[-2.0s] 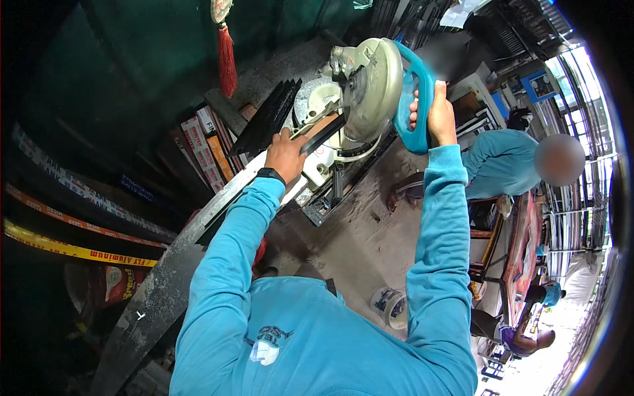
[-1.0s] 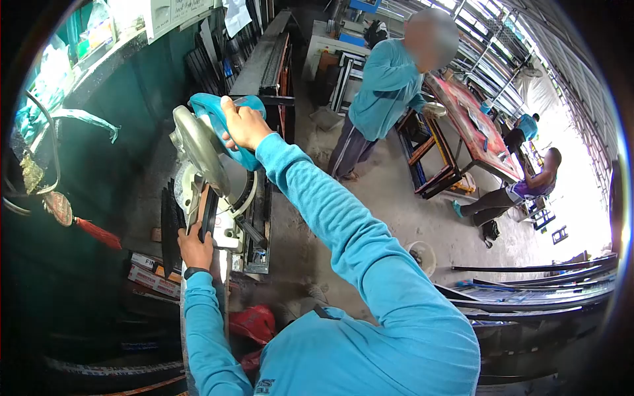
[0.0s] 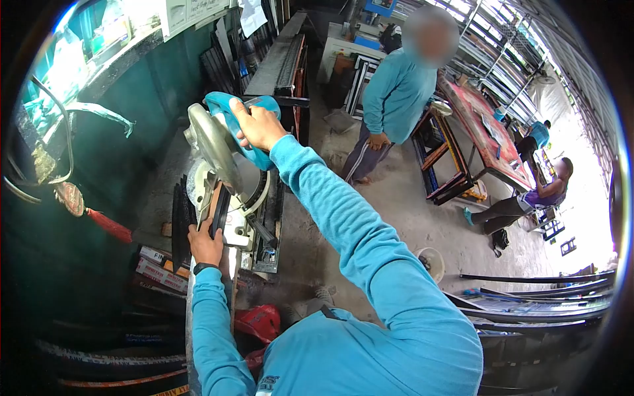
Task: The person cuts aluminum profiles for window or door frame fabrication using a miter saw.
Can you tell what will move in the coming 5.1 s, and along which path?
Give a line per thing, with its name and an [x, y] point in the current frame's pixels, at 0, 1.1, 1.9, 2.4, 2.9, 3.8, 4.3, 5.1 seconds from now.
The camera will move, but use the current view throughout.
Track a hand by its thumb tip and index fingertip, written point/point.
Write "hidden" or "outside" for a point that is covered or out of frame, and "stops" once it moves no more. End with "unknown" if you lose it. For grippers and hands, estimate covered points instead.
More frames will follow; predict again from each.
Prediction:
right hand: [233, 100]/[242, 124] [234, 103]/[244, 123] [232, 101]/[244, 120] [233, 101]/[247, 118] [232, 101]/[246, 118] [232, 102]/[245, 120] [235, 99]/[245, 120] [233, 84]/[238, 119]

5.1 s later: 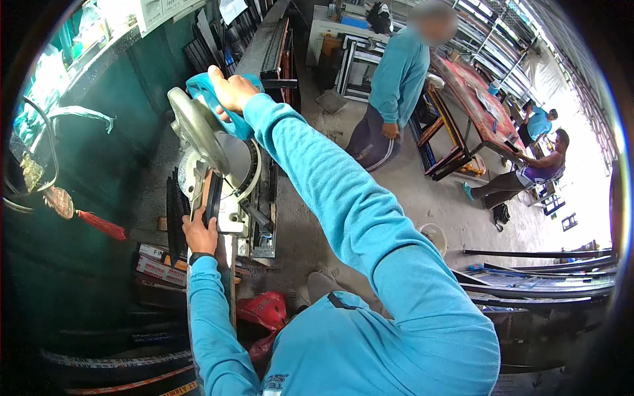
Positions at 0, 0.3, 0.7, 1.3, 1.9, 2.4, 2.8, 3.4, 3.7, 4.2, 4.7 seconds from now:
miter saw head with teal handle: [209, 119] [201, 122] [202, 127] [202, 135] [202, 136] [204, 139] [205, 142] [206, 142] [206, 142] [206, 142] [197, 118]
right hand: [211, 68]/[221, 103] [212, 66]/[214, 102] [211, 72]/[218, 101] [221, 86]/[226, 115] [223, 88]/[227, 118] [231, 102]/[232, 127] [236, 113]/[235, 134] [240, 116]/[237, 138] unknown

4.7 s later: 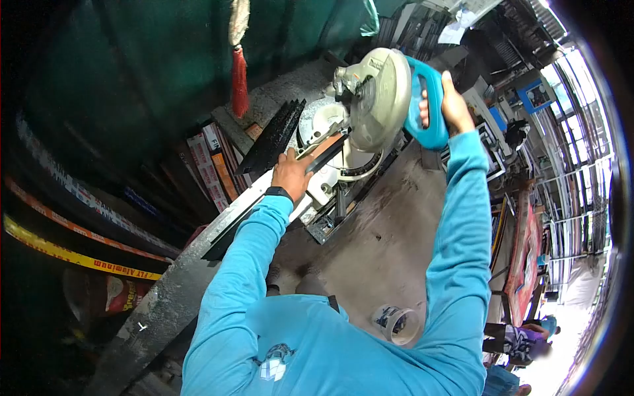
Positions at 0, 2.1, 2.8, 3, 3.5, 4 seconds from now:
miter saw head with teal handle: [392, 99] [399, 96] [387, 112] stops
right hand: [446, 72]/[423, 94] [423, 34]/[461, 28] [443, 97]/[417, 114] [443, 98]/[416, 116] [441, 108]/[413, 124] [443, 103]/[415, 120]

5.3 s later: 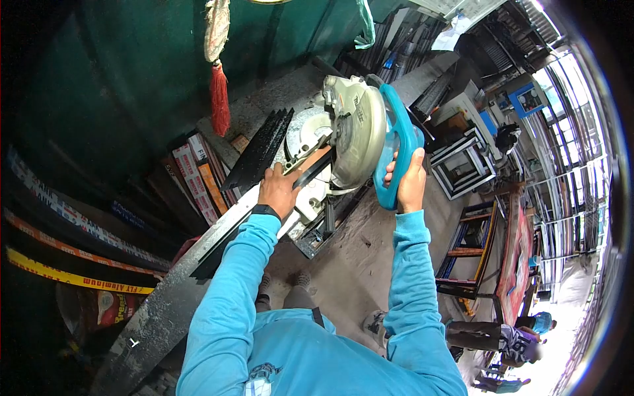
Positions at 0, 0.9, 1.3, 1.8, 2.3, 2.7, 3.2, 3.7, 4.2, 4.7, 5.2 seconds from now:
miter saw head with teal handle: [371, 137] [369, 136] [368, 141] [388, 95] [390, 90] stops
brown wooden block: [308, 162] [308, 162] [309, 161] [309, 165] [291, 201] [283, 210] [260, 125] [252, 114] [233, 144] [241, 175] [230, 114]
black aluminum profile: [270, 209] [272, 208] [272, 208] [268, 204] [262, 240] [264, 254] [274, 256] [295, 272] [270, 258] [242, 231] [245, 169]
left hand: [297, 190]/[300, 172] [297, 190]/[299, 171] [298, 190]/[301, 172] [298, 192]/[301, 173] [282, 229]/[270, 216] [284, 253]/[280, 223] [267, 154]/[248, 131] [247, 139]/[242, 122] [226, 175]/[216, 152] [252, 217]/[242, 195] [234, 138]/[239, 106]
right hand: [423, 149]/[396, 156] [421, 154]/[393, 159] [415, 160]/[388, 163] [476, 67]/[467, 73] [291, 232]/[275, 233] [282, 239]/[270, 234] [307, 244]/[293, 238] [343, 250]/[323, 244] [315, 233]/[294, 233] [264, 217]/[253, 218] [309, 239]/[299, 235]

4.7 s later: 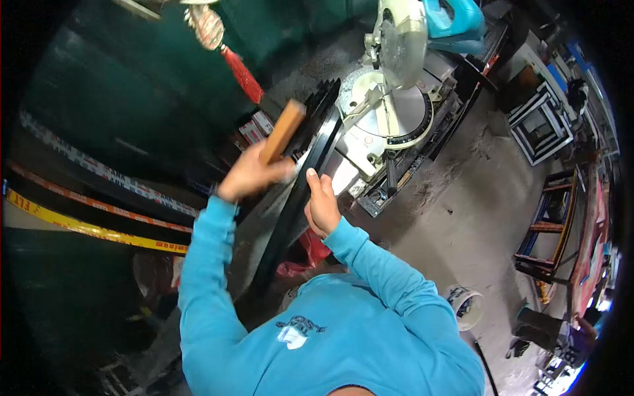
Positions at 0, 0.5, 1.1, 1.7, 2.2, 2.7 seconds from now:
brown wooden block: [281, 133] [276, 86] [250, 101] [296, 137] [298, 164] [322, 131]
black aluminum profile: [302, 190] [299, 132] stops
black aluminum profile with blue Alumstar film: hidden [492, 74] [489, 47] [485, 95] [482, 192] [407, 206]
left hand: [294, 169]/[288, 151] [285, 106]/[284, 78] [267, 105]/[254, 96] [295, 154]/[282, 146] [286, 182]/[286, 169] [327, 147]/[326, 130]
right hand: [312, 171]/[304, 173] [360, 192]/[354, 190] [494, 84]/[505, 78] [488, 129]/[486, 130] [477, 185]/[472, 183] [405, 198]/[394, 195]

